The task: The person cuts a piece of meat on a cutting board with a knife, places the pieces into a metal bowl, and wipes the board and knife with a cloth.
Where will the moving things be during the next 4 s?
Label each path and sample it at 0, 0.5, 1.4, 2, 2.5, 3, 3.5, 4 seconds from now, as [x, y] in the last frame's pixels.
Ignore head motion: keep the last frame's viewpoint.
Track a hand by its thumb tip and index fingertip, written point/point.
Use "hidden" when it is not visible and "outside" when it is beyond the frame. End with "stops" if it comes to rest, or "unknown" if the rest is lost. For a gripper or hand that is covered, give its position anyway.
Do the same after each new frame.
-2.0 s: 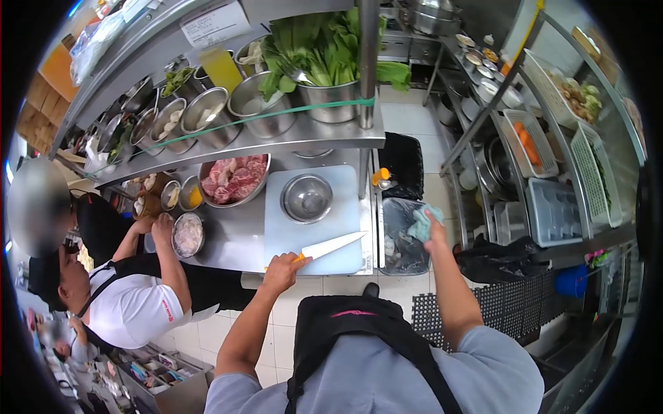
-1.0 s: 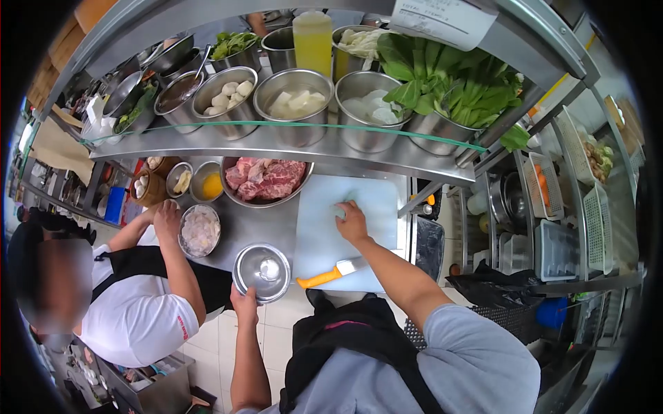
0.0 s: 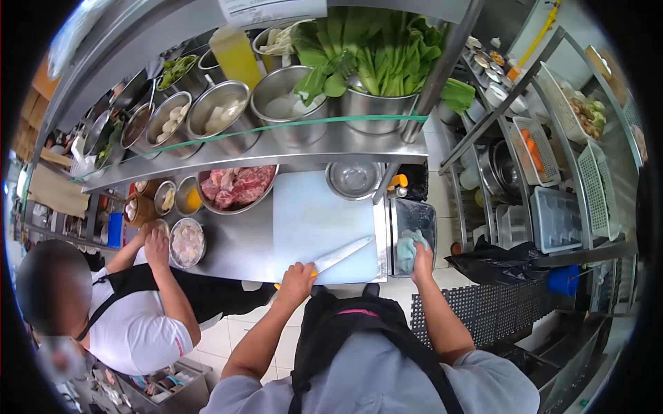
yellow-handled kitchen knife: [328, 261] [302, 251] [300, 237] [323, 249] [276, 266] [283, 275] [287, 276] [343, 272]
light green cloth: [409, 248] [359, 221] [369, 214] [372, 213] [369, 213] [369, 216] [364, 215] [360, 212]
left hand: [313, 281]/[308, 267] [299, 274]/[294, 260] [297, 257]/[295, 244] [319, 262]/[319, 249] [291, 276]/[284, 263] [296, 285]/[287, 273] [300, 289]/[288, 278] [348, 281]/[341, 266]
right hand: [415, 245]/[412, 238] [355, 228]/[366, 205] [377, 210]/[378, 206] [370, 209]/[381, 208] [373, 207]/[376, 198] [367, 214]/[371, 199] [365, 218]/[367, 196] [358, 218]/[364, 201]

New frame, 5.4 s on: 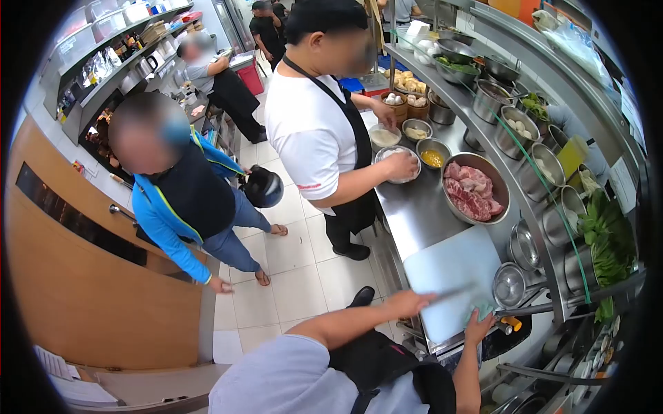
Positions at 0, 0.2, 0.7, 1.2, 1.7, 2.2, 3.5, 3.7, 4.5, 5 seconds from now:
yellow-handled kitchen knife: [441, 296] [431, 271] [440, 299] [444, 318] [448, 285] [443, 283] [440, 273] [437, 284] [437, 256] [448, 264]
light green cloth: [482, 312] [481, 314] [480, 309] [481, 316] [467, 322] [465, 322] [470, 322] [468, 321] [466, 325] [478, 322]
left hand: [426, 305]/[434, 295] [419, 283]/[424, 269] [421, 311]/[433, 301] [430, 318]/[440, 311] [450, 278]/[458, 278] [445, 262]/[455, 260] [426, 270]/[437, 262] [420, 278]/[431, 273] [421, 263]/[428, 253] [431, 269]/[440, 260]
right hand: [478, 311]/[491, 310] [477, 310]/[490, 309] [475, 311]/[491, 311] [477, 316]/[486, 318] [450, 321]/[465, 320] [451, 321]/[466, 320] [458, 319]/[471, 322] [457, 319]/[471, 321] [466, 323]/[471, 325] [478, 323]/[484, 326]

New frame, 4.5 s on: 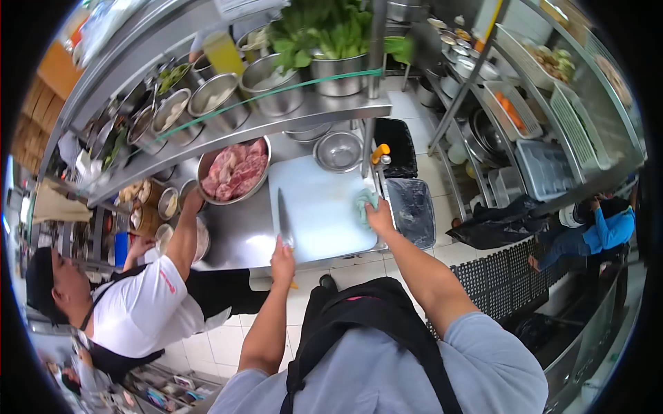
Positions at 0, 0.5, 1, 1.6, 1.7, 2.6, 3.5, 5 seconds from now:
yellow-handled kitchen knife: [284, 228] [294, 220] [327, 227] [322, 226] [340, 238] [344, 235] [287, 226] [346, 235]
light green cloth: [366, 205] [364, 195] [358, 197] [363, 201] [361, 200] [375, 205] [358, 179] [389, 200]
left hand: [286, 247]/[279, 236] [293, 240]/[288, 227] [316, 242]/[315, 229] [318, 248]/[315, 235] [331, 253]/[329, 239] [337, 242]/[335, 228] [288, 247]/[279, 233] [338, 252]/[339, 234]
right hand: [363, 206]/[368, 198] [365, 195]/[371, 188] [359, 200]/[367, 191] [367, 197]/[370, 196] [361, 200]/[366, 193] [376, 199]/[378, 197] [351, 186]/[359, 177] [390, 194]/[385, 196]

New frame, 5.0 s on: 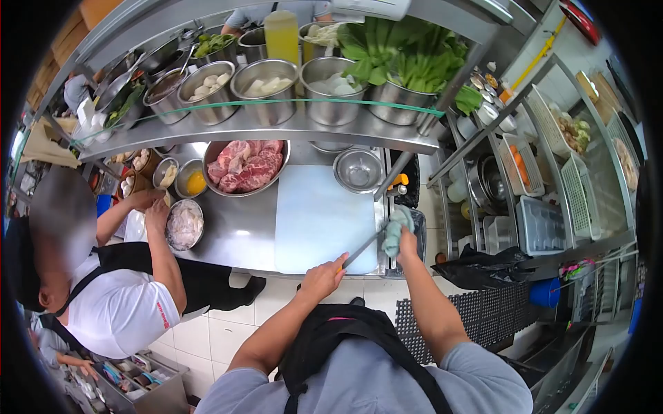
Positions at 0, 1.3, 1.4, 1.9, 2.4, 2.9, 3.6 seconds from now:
yellow-handled kitchen knife: [352, 258] [301, 256] [283, 246] [286, 258] [297, 261] [318, 266] [343, 239]
light green cloth: [397, 230] [340, 224] [339, 224] [350, 221] [353, 229] [386, 231] [394, 224]
left hand: [341, 273]/[345, 255] [304, 276]/[300, 256] [289, 266]/[279, 249] [295, 281]/[283, 264] [307, 282]/[294, 269] [322, 291]/[307, 278] [346, 257]/[338, 240]
right hand: [399, 224]/[394, 224] [356, 243]/[349, 210] [356, 243]/[346, 213] [357, 234]/[359, 216] [362, 244]/[363, 231] [386, 231]/[385, 227] [396, 221]/[394, 217]

